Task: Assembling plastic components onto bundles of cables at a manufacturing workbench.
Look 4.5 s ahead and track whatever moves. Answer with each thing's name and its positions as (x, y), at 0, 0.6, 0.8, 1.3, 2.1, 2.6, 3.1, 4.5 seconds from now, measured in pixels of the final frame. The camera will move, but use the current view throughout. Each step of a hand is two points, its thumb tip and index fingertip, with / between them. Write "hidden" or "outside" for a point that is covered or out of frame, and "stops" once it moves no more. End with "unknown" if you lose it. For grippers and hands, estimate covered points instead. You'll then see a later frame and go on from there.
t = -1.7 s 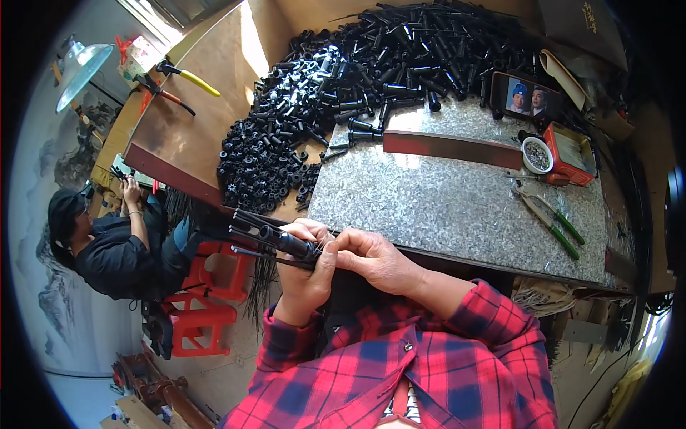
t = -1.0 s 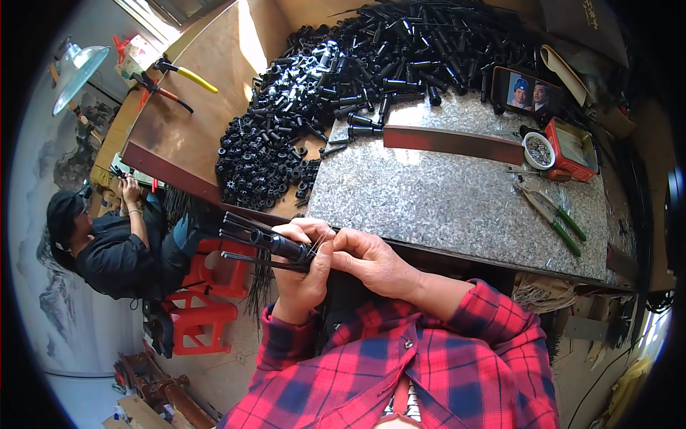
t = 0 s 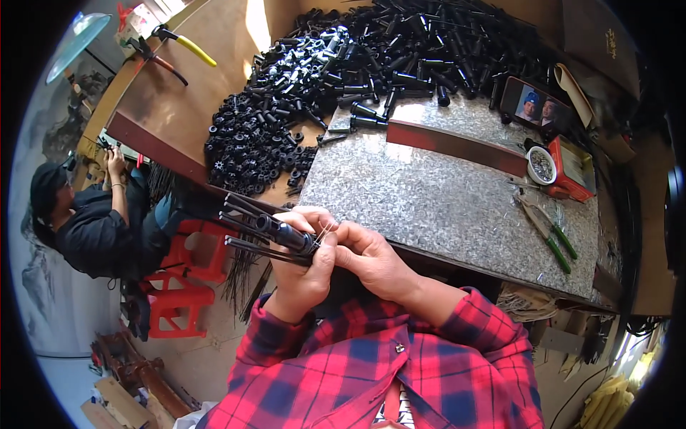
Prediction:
bundle of black rods with plastic hub: (289, 236) (286, 229) (283, 230) (301, 222) (329, 206) (318, 235) (306, 251) (329, 257)
green-handled pincers: (544, 227) (544, 227) (544, 227) (544, 227) (544, 227) (538, 223) (512, 232) (411, 285)
left hand: (334, 236)/(308, 228) (330, 232)/(305, 219) (327, 236)/(306, 223) (338, 226)/(327, 224) (357, 205)/(351, 194) (371, 238)/(357, 233) (367, 284)/(343, 239) (373, 309)/(373, 248)
right hand: (328, 251)/(326, 251) (328, 244)/(326, 244) (325, 246)/(324, 246) (333, 237)/(327, 238) (474, 261)/(473, 251) (547, 248)/(556, 240) (518, 253)/(537, 250) (443, 323)/(444, 283)

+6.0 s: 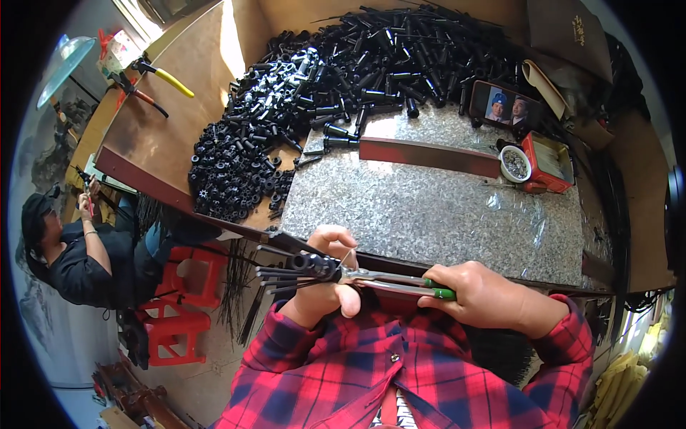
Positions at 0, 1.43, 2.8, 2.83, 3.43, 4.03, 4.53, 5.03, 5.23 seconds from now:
bundle of black rods with plastic hub: (319, 268) (309, 259) (265, 253) (265, 255) (292, 273) (309, 276) (320, 263) (322, 257) (324, 256)
green-handled pincers: (392, 283) (408, 262) (416, 234) (416, 234) (427, 228) (438, 218) (417, 232) (415, 249) (411, 255)
left hand: (347, 315)/(347, 236) (322, 285)/(327, 238) (258, 287)/(303, 250) (260, 287)/(303, 250) (349, 294)/(322, 272) (362, 271)/(336, 268) (364, 263)/(341, 266) (375, 280)/(338, 254) (376, 279)/(339, 252)
right hand: (423, 304)/(436, 288) (445, 277)/(470, 257) (438, 255)/(465, 241) (438, 254)/(466, 241) (439, 252)/(469, 239) (440, 253)/(466, 239) (436, 258)/(468, 249) (468, 235)/(486, 234) (465, 242)/(484, 246)

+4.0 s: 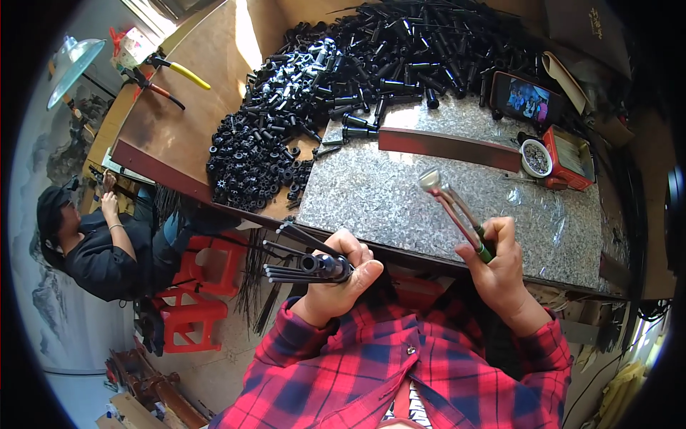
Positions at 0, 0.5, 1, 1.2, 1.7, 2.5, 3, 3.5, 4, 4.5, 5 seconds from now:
bundle of black rods with plastic hub: (325, 267) (337, 254) (338, 248) (341, 248) (339, 246) (343, 271) (336, 265) (349, 263) (363, 263) (361, 257) (345, 247)
green-handled pincers: (457, 212) (435, 226) (433, 243) (429, 249) (428, 251) (421, 286) (418, 285) (424, 285) (434, 284) (428, 270) (419, 262)
left hand: (378, 264)/(353, 260) (381, 255)/(358, 258) (391, 274)/(356, 246) (392, 272)/(356, 244) (392, 266)/(358, 247) (364, 317)/(356, 263) (373, 314)/(377, 257) (369, 318)/(388, 257) (397, 304)/(400, 264) (396, 304)/(391, 240) (384, 285)/(377, 231)
right hand: (457, 248)/(484, 234) (454, 253)/(485, 244) (485, 230)/(504, 230) (482, 238)/(501, 242) (484, 242)/(498, 251) (452, 313)/(469, 290) (456, 318)/(463, 273) (458, 316)/(467, 280) (462, 319)/(463, 294) (466, 288)/(447, 259) (443, 272)/(451, 261)

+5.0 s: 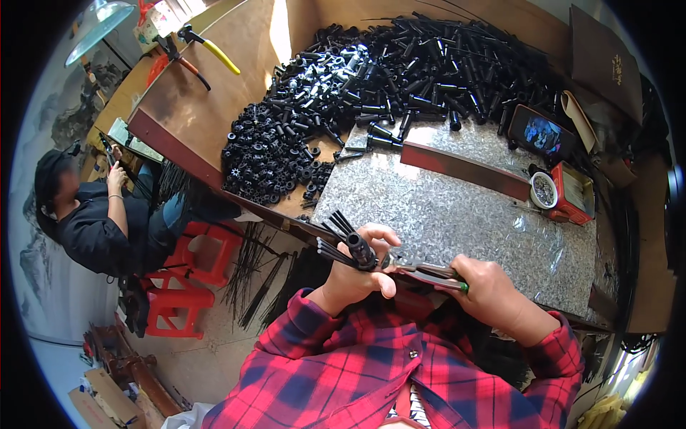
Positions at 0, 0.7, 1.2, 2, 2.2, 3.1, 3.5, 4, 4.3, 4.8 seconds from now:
bundle of black rods with plastic hub: (361, 252) (374, 246) (380, 251) (399, 248) (398, 252) (405, 268) (394, 261) (392, 259) stops
green-handled pincers: (427, 275) (548, 181) (537, 169) (501, 232) (473, 259) (489, 245) (474, 254) (455, 264) (451, 260) (443, 267)
left hand: (396, 293)/(392, 240) (411, 277)/(393, 236) (418, 284)/(398, 235) (431, 282)/(409, 229) (432, 287)/(408, 229) (433, 303)/(424, 230) (422, 299)/(412, 223) (417, 305)/(411, 222) (411, 300)/(412, 224) (415, 299)/(414, 231)
right hand: (448, 287)/(457, 276) (558, 196)/(560, 183) (551, 185)/(552, 176) (467, 237)/(468, 243) (425, 264)/(428, 266) (437, 238)/(439, 236) (419, 260)/(421, 260) (408, 271)/(409, 269) (405, 268)/(407, 267) (401, 269)/(402, 268)

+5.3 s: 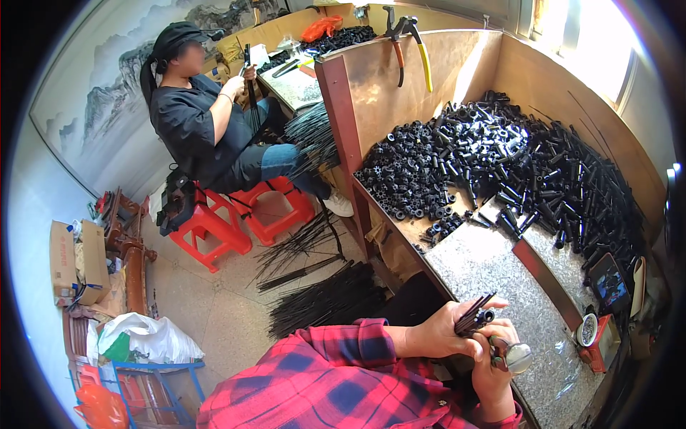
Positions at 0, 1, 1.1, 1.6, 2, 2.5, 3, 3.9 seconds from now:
bundle of black rods with plastic hub: (474, 319) (433, 288) (433, 288) (446, 297) (453, 305) (452, 302) (454, 308) (451, 308)
green-handled pincers: (506, 355) (481, 332) (480, 336) (481, 344) (490, 345) (487, 347) (492, 356) (495, 354)
left hand: (479, 362)/(500, 305) (443, 335)/(473, 282) (443, 334)/(473, 282) (458, 347)/(481, 311) (461, 355)/(482, 313) (467, 352)/(484, 311) (469, 349)/(479, 328) (466, 350)/(473, 328)
right hand: (471, 337)/(482, 333) (478, 360)/(499, 328) (481, 363)/(501, 329) (496, 362)/(508, 333) (508, 360)/(516, 333) (503, 372)/(516, 333) (507, 382)/(515, 346) (511, 381)/(518, 344)

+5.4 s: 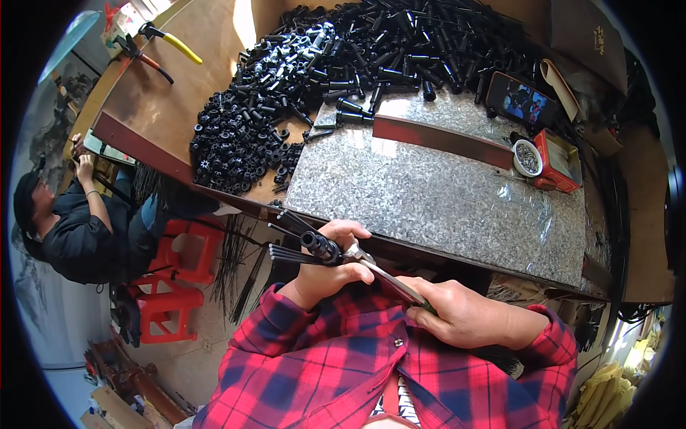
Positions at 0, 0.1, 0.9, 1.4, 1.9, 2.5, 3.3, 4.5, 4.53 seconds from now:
bundle of black rods with plastic hub: (323, 248) (323, 248) (313, 245) (319, 257) (286, 227) (214, 193) (447, 250) (504, 252) (503, 251)
green-handled pincers: (393, 282) (394, 282) (385, 279) (389, 289) (443, 213) (477, 219) (477, 219) hidden hidden
left hand: (371, 285)/(364, 230) (372, 283)/(363, 229) (363, 284)/(362, 232) (372, 288)/(366, 262) (328, 241)/(325, 228) (220, 171)/(246, 210) (399, 277)/(401, 241) (485, 262)/(475, 238) (486, 264)/(476, 239)
right hand: (413, 315)/(392, 280) (412, 315)/(391, 279) (410, 308)/(388, 280) (413, 312)/(391, 287) (444, 249)/(459, 211) (389, 321)/(379, 301) (408, 283)/(418, 275) (451, 273)/(484, 257) (451, 272)/(483, 256)

